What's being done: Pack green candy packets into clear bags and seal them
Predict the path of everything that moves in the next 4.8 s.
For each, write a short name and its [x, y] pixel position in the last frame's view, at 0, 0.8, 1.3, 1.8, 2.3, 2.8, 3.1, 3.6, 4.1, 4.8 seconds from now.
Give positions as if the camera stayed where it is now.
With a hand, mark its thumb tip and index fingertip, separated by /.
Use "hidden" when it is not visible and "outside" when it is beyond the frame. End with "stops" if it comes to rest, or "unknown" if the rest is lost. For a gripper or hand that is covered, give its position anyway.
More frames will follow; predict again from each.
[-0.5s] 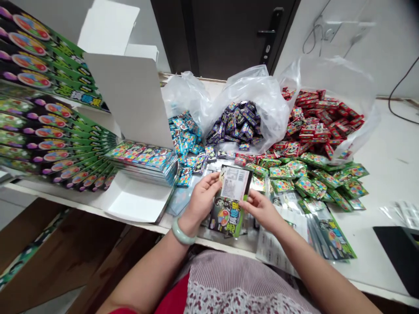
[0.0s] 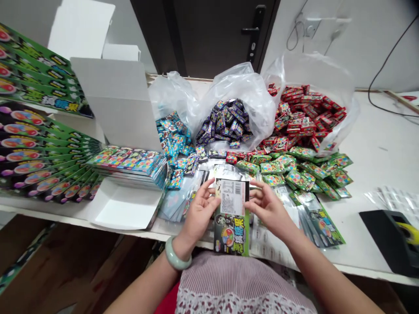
clear bag with green and black printed card: [231, 216] [236, 233] [235, 234] [234, 238] [238, 240] [235, 238] [238, 236] [243, 232] [239, 226] [244, 227]
white sticker sheet: [274, 242] [274, 242] [274, 242] [274, 242] [274, 242] [274, 242] [274, 242] [274, 242] [274, 242] [285, 227]
left hand: [218, 198]/[212, 179] [225, 197]/[227, 197] [229, 197]/[227, 197] [226, 207]/[231, 209] [232, 212]/[238, 209] [239, 208]/[232, 203] [239, 209]/[237, 203] [233, 201]/[234, 198] [228, 192]/[226, 190] [231, 192]/[231, 190]
right hand: [242, 208]/[246, 186] [255, 198]/[256, 195] [248, 200]/[250, 201] [251, 204]/[250, 208] [250, 203]/[258, 209] [253, 212]/[253, 212] [254, 208]/[255, 209] [250, 202]/[249, 201] [301, 205]/[295, 202] [300, 213]/[307, 214]

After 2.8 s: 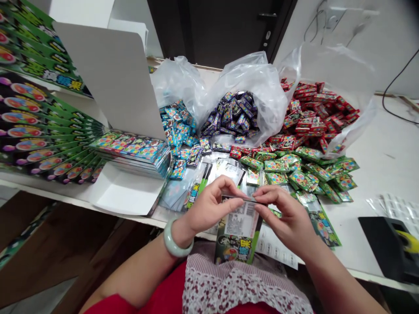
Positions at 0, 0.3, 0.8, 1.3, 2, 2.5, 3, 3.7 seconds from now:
clear bag with green and black printed card: [238, 230] [241, 229] [246, 226] [241, 219] [246, 220] [244, 221] [244, 225] [240, 224]
white sticker sheet: [278, 244] [278, 244] [278, 244] [278, 244] [284, 224] [278, 222] [281, 229] [281, 229]
left hand: [244, 202]/[237, 196] [244, 202]/[242, 197] [238, 194]/[238, 192] [232, 184]/[230, 183] [236, 185]/[235, 183] [236, 185]/[235, 183] [244, 190]/[244, 190] [246, 190]/[242, 190]
right hand: [258, 206]/[258, 206] [260, 203]/[260, 204] [254, 197]/[254, 196] [302, 203]/[297, 200] [300, 212]/[307, 213] [300, 204]/[301, 204] [251, 187]/[257, 191] [246, 186]/[251, 190]

